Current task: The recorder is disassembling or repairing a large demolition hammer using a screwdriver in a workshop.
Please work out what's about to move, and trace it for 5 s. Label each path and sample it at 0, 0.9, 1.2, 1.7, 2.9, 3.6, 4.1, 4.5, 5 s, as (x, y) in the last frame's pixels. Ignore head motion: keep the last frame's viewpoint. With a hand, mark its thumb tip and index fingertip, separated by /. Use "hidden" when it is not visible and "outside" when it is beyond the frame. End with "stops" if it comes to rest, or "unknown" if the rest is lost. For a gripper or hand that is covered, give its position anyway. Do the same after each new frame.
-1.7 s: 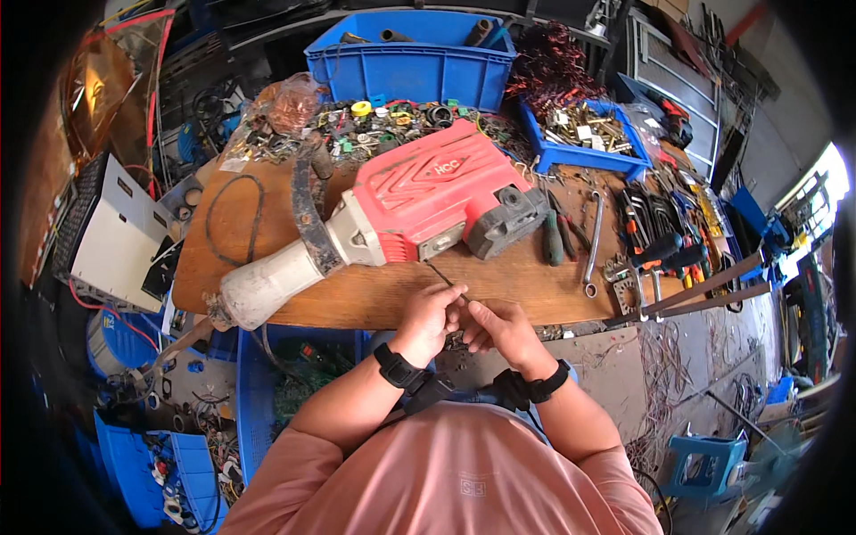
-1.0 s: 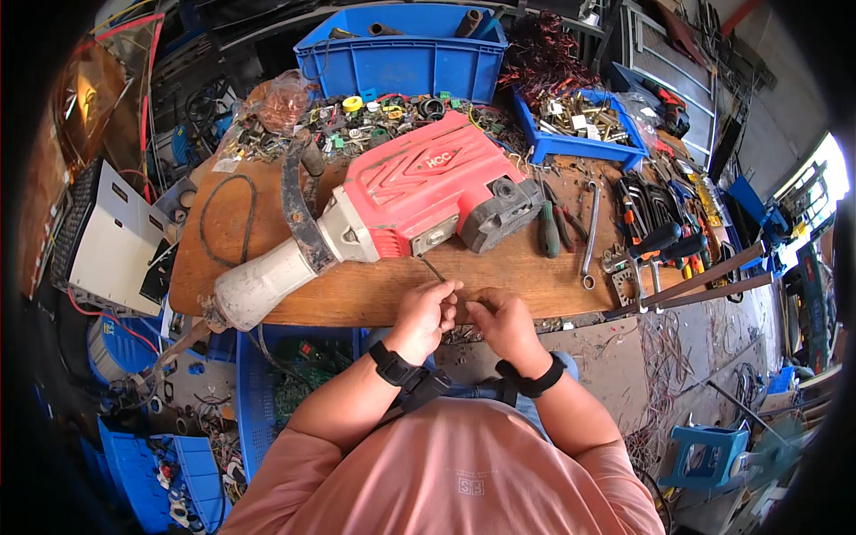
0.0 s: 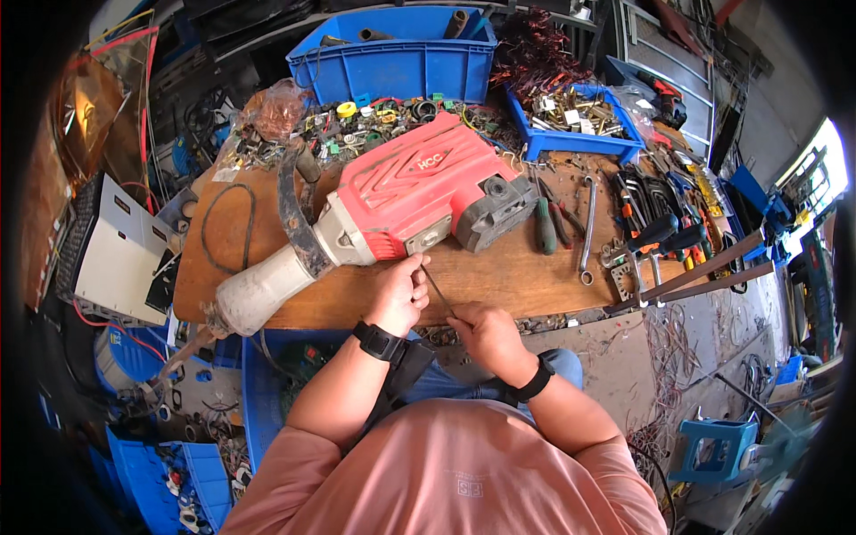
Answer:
thin dark hex key: (437, 292) (452, 303) (450, 273) (440, 273) (427, 268) (446, 274) (442, 258) (454, 239) (473, 281)
left hand: (416, 256)/(425, 262) (387, 265)/(397, 269) (430, 285)/(440, 282) (432, 269)/(444, 267) (431, 267)/(440, 264) (418, 290)/(425, 288) (385, 303)/(392, 305) (384, 315)/(383, 325) (393, 350)/(396, 351)
right hand: (453, 322)/(459, 321) (473, 329)/(469, 332) (468, 301)/(458, 311) (456, 300)/(447, 308) (439, 276)/(428, 290) (459, 291)/(457, 293) (454, 272)/(449, 281) (465, 259)/(463, 259) (490, 299)/(486, 297)

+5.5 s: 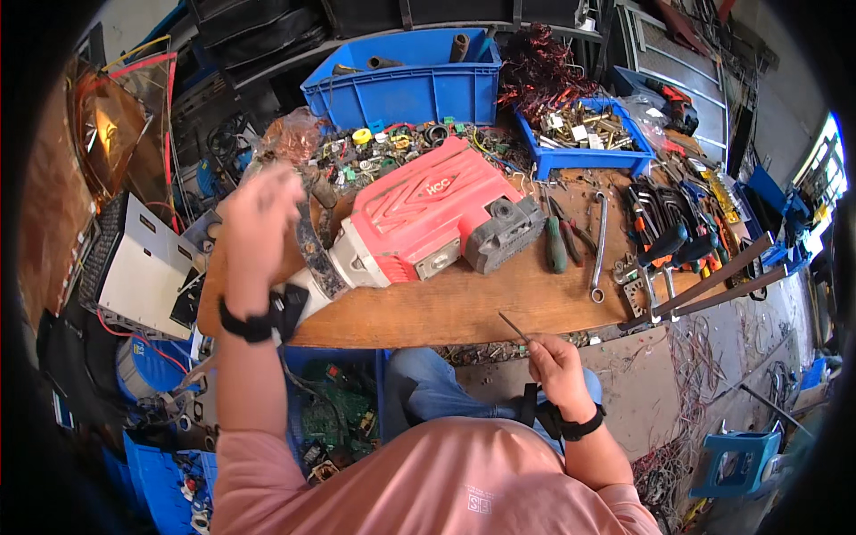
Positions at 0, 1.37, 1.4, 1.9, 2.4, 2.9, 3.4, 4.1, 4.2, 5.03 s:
thin dark hex key: (518, 330) (585, 283) (584, 282) (575, 292) stops
left hand: (296, 185)/(291, 169) (383, 383)/(387, 374) (383, 384)/(387, 375) (398, 390)/(394, 377) (250, 344)/(248, 339) (208, 380)/(191, 359) (230, 368)/(209, 343) (246, 385)/(226, 388) (254, 406)/(236, 413) (312, 453)/(295, 468)
right hand: (532, 345)/(521, 347) (574, 319)/(575, 308) (573, 317)/(574, 309) (589, 348)/(590, 340) (585, 342)/(583, 336) (564, 344)/(562, 335) (544, 361)/(544, 350) (533, 367)/(533, 353) (508, 352)/(509, 336) (471, 398)/(465, 380)

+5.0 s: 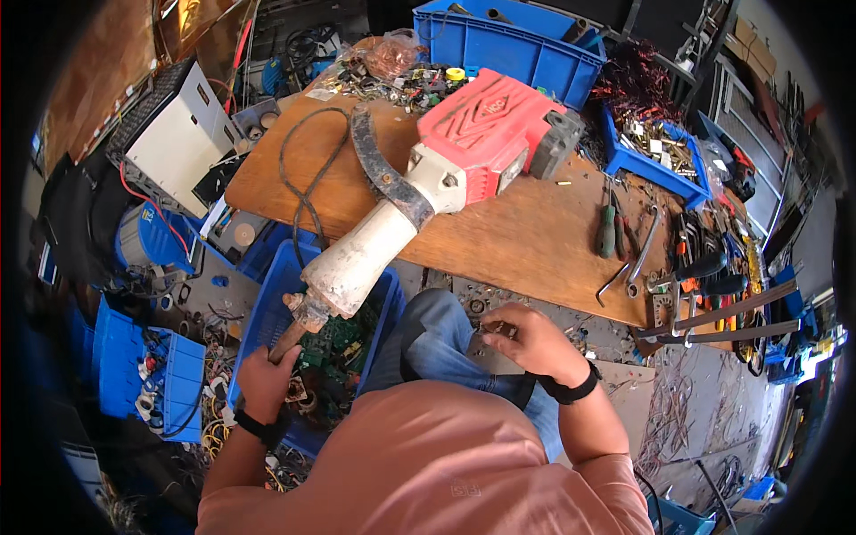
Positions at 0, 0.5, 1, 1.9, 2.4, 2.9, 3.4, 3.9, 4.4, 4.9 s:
red and grey demolition hammer: (445, 165) (444, 165) (415, 183) (419, 229) (417, 204) (496, 169) (527, 149) (525, 156) (534, 161) (534, 161)
left hand: (298, 353)/(272, 365) (300, 363)/(280, 369) (283, 378)/(276, 383) (315, 427)/(305, 434) (363, 463)/(366, 461) (503, 418)/(504, 447) (585, 380)/(581, 409) (610, 386)/(593, 396) (543, 526)/(530, 527) outside
right hand: (492, 342)/(491, 324) (545, 371)/(544, 353) (550, 372)/(544, 355) (652, 489)/(652, 488) (678, 457)/(678, 461) (678, 426)/(678, 424) (698, 412)/(697, 416) (704, 417)/(702, 420) (692, 417)/(691, 418) (684, 410)/(681, 405)

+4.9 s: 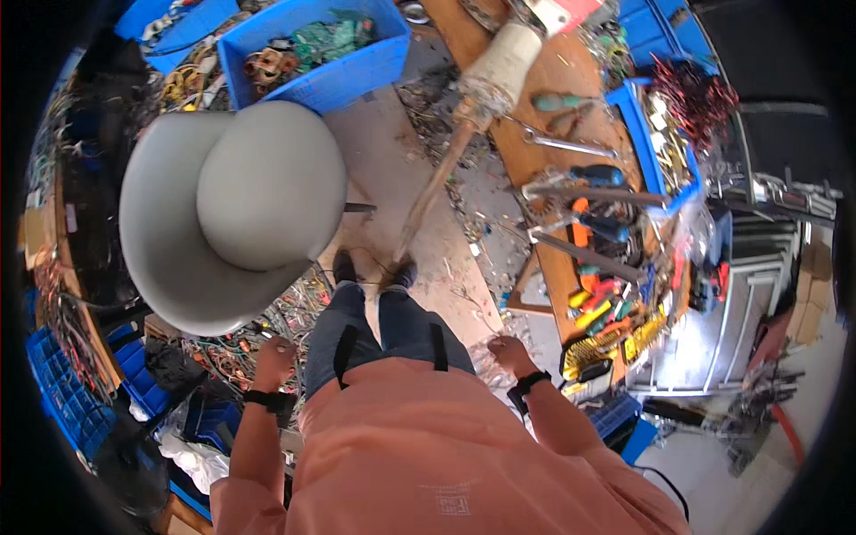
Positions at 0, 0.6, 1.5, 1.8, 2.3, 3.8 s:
large dark hex key: hidden hidden hidden hidden (614, 221) (463, 120)
left hand: (292, 350)/(287, 350) (228, 357)/(223, 355) (178, 373)/(175, 379) (199, 358)/(191, 361) (207, 354)/(200, 352) (480, 116)/(481, 137)
right hand: (485, 350)/(487, 346) (536, 332)/(533, 330) (580, 204)/(575, 205) (591, 213)/(587, 213) (609, 236)/(605, 237) (500, 201)/(511, 176)

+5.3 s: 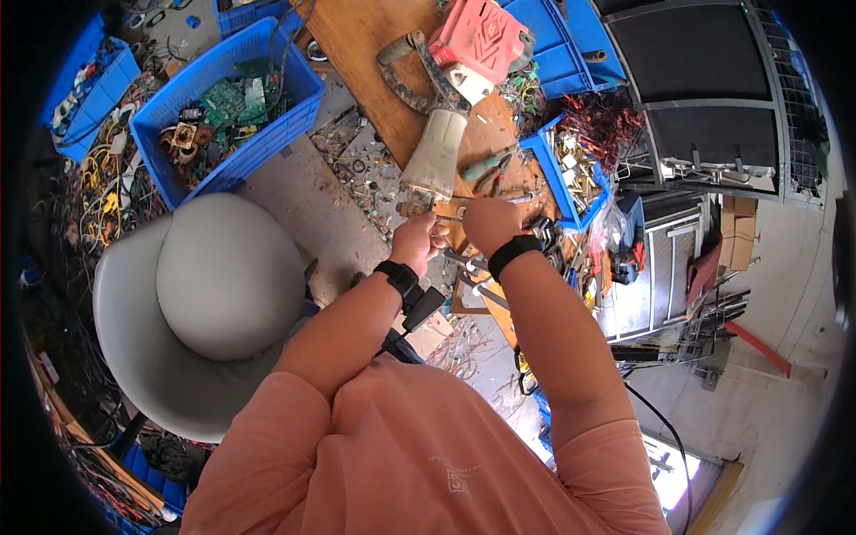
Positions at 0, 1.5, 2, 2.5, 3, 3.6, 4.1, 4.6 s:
left hand: (433, 214)/(437, 221) (431, 211)/(438, 219) (421, 250)/(409, 255) (423, 245)/(412, 252) (426, 247)/(407, 252) (261, 295)/(255, 293) (267, 274)/(253, 272) (263, 261)/(250, 256)
right hand: (475, 219)/(478, 223) (484, 228)/(487, 229) (470, 217)/(480, 221) (470, 219)/(482, 222) (477, 225)/(480, 228) (461, 375)/(464, 368) (439, 405)/(440, 402) (408, 430)/(406, 431)

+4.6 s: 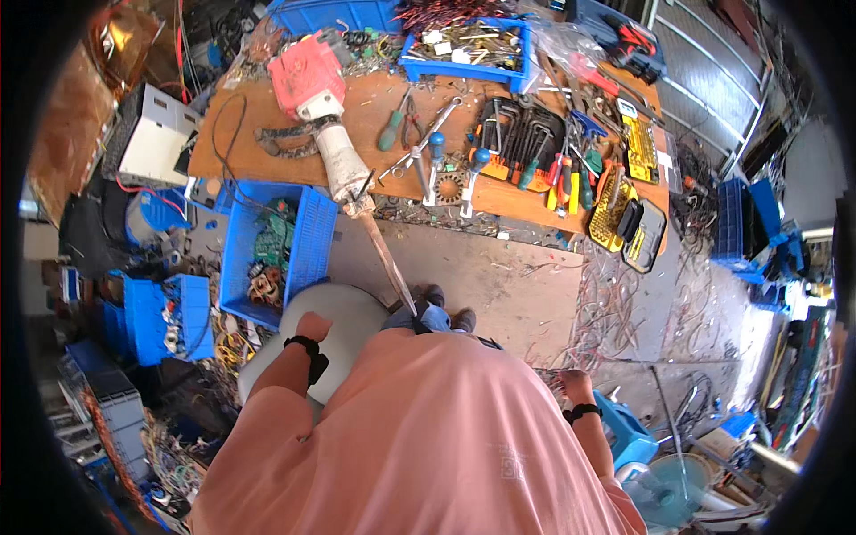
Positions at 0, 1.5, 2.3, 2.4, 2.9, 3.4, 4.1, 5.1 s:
red and grey demolition hammer: (318, 103) (318, 119) (309, 114) (310, 115) (311, 112) (312, 111) (311, 110) (303, 112)
large dark hex key: (365, 185) (365, 185) (363, 181) (366, 185) (352, 186) (354, 186) (351, 203) (376, 211)
left hand: (328, 322)/(322, 326) (345, 123)/(349, 108) (363, 197)/(364, 188) (361, 198)/(362, 189) (360, 196)/(361, 190) (364, 195)/(363, 187) (364, 192)/(366, 186) (257, 150)/(266, 128)
right hand: (558, 377)/(558, 378) (370, 206)/(391, 212) (391, 162)/(374, 173) (395, 166)/(374, 176) (387, 169)/(369, 176) (387, 166)/(371, 176) (372, 170)/(379, 179) (362, 333)/(361, 338)

